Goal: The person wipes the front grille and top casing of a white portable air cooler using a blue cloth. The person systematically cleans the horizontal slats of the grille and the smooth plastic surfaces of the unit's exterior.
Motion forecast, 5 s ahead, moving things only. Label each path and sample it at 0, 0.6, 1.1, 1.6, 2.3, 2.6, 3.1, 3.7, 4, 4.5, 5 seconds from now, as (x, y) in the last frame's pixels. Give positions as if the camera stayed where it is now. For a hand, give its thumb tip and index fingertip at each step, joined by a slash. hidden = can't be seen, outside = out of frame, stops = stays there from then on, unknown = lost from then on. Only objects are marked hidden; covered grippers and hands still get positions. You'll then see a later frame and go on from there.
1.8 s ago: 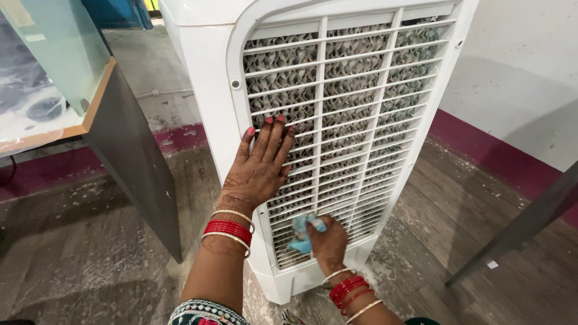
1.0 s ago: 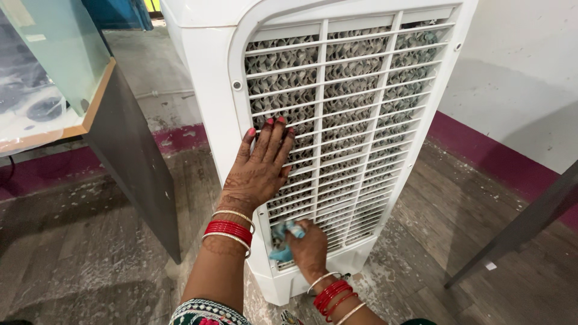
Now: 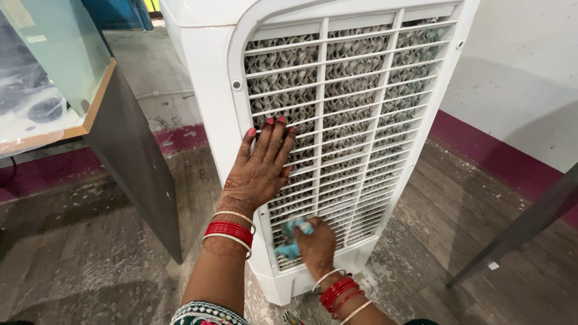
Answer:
blue cleaning cloth: (294, 237) (280, 241) (308, 229) (277, 243) (311, 234) (278, 248) (309, 238) (276, 249) (297, 240) (286, 243) (305, 238)
right hand: (296, 228)/(302, 224) (279, 235)/(285, 228) (310, 220)/(321, 218) (274, 239)/(281, 226) (313, 228)/(322, 220) (274, 246)/(275, 233) (311, 232)/(315, 222) (273, 245)/(276, 233) (294, 234)/(302, 226) (286, 241)/(292, 233) (305, 231)/(313, 223)

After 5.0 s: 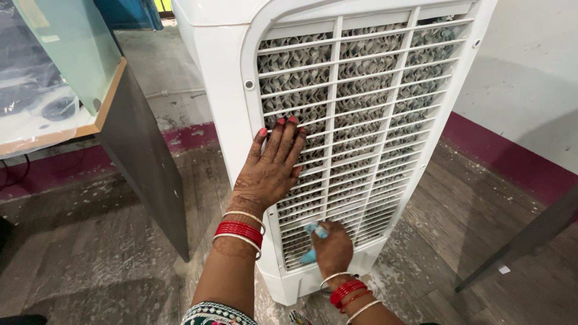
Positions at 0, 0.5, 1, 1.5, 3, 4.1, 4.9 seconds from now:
blue cleaning cloth: (313, 239) (289, 249) (317, 238) (286, 251) (326, 234) (338, 101) (323, 81)
left hand: (298, 166)/(301, 129) (298, 167)/(301, 130) (298, 166)/(300, 129) (299, 167)/(301, 130) (296, 166)/(298, 130) (296, 175)/(295, 137) (294, 176)/(292, 137)
right hand: (314, 232)/(322, 224) (286, 242)/(293, 235) (317, 230)/(326, 221) (283, 244)/(287, 236) (322, 232)/(332, 224) (322, 109)/(333, 93) (317, 84)/(316, 35)

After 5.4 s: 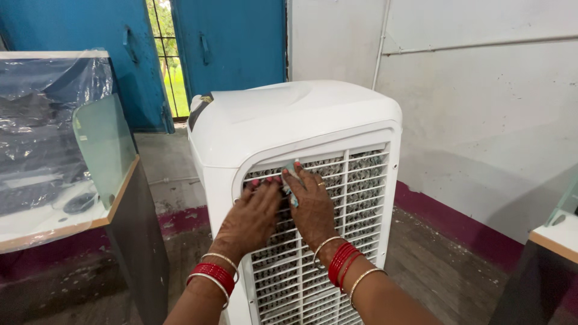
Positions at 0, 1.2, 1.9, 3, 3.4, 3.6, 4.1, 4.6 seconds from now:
blue cleaning cloth: (291, 183) (309, 164) (302, 171) (305, 196) (292, 177) (292, 178) (298, 201) (295, 173)
left hand: (274, 219)/(278, 189) (277, 201)/(272, 173) (275, 202)/(272, 173) (277, 201)/(272, 173) (276, 204)/(272, 176) (276, 203)/(272, 175) (275, 201)/(271, 172) (276, 204)/(280, 174)
right hand: (293, 200)/(285, 170) (300, 157)/(309, 148) (296, 174)/(300, 160) (299, 222)/(291, 195) (293, 193)/(290, 165) (294, 203)/(285, 172) (296, 227)/(286, 199) (295, 196)/(295, 158)

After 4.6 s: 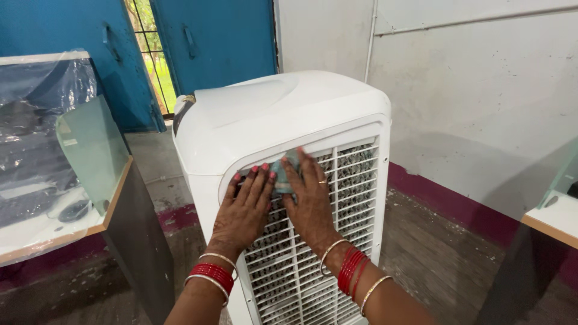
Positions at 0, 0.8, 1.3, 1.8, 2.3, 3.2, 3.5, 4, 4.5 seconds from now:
blue cleaning cloth: (285, 173) (285, 195) (285, 175) (294, 196) (287, 187) (290, 176) (283, 176) (289, 200) (289, 179)
left hand: (269, 204)/(271, 174) (270, 226)/(282, 200) (269, 204)/(280, 181) (276, 218)/(286, 194) (268, 216)/(284, 194) (285, 200)/(280, 168) (277, 210)/(272, 177) (281, 225)/(269, 180) (289, 226)/(268, 181)
right hand: (286, 196)/(284, 159) (298, 217)/(289, 190) (293, 195)/(284, 172) (296, 216)/(294, 189) (297, 209)/(285, 184) (300, 190)/(293, 170) (279, 204)/(284, 169) (295, 216)/(284, 199) (296, 201)/(291, 172)

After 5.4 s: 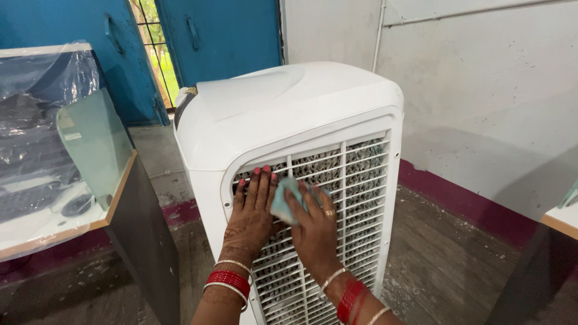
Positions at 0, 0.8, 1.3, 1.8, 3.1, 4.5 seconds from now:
blue cleaning cloth: (287, 200) (298, 219) (298, 202) (298, 224) (295, 231) (298, 256)
left hand: (287, 222)/(275, 175) (269, 239)/(289, 207) (271, 232)/(287, 209) (273, 258)/(291, 231) (282, 263)/(292, 240) (293, 288)/(299, 276)
right hand: (298, 219)/(289, 192) (301, 242)/(293, 220) (302, 226)/(292, 201) (307, 246)/(295, 227) (302, 253)/(297, 238) (308, 280)/(300, 268)

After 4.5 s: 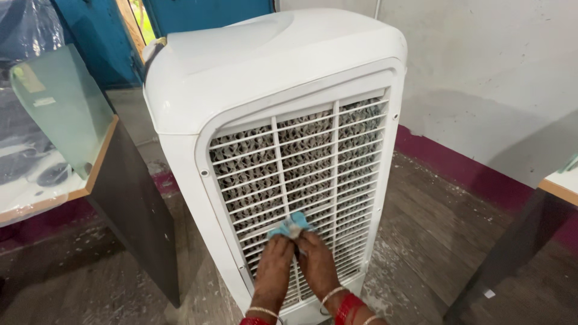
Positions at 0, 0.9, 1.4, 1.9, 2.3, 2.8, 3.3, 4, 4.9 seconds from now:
blue cleaning cloth: (291, 227) (301, 260) (297, 252) (296, 253) (300, 262) (294, 270) (301, 264) (301, 282) (306, 289)
left hand: (286, 260)/(292, 248) (287, 282)/(295, 266) (291, 262)/(289, 240) (287, 277)/(294, 267) (291, 279)/(293, 264) (293, 289)/(297, 277) (292, 280)/(290, 263) (300, 297)/(304, 290) (307, 299)/(309, 295)
right hand: (302, 253)/(293, 240) (301, 277)/(300, 267) (296, 262)/(293, 230) (305, 270)/(297, 264) (304, 271)/(299, 257) (305, 288)/(296, 272) (305, 281)/(298, 259) (309, 292)/(305, 282) (314, 295)/(308, 285)

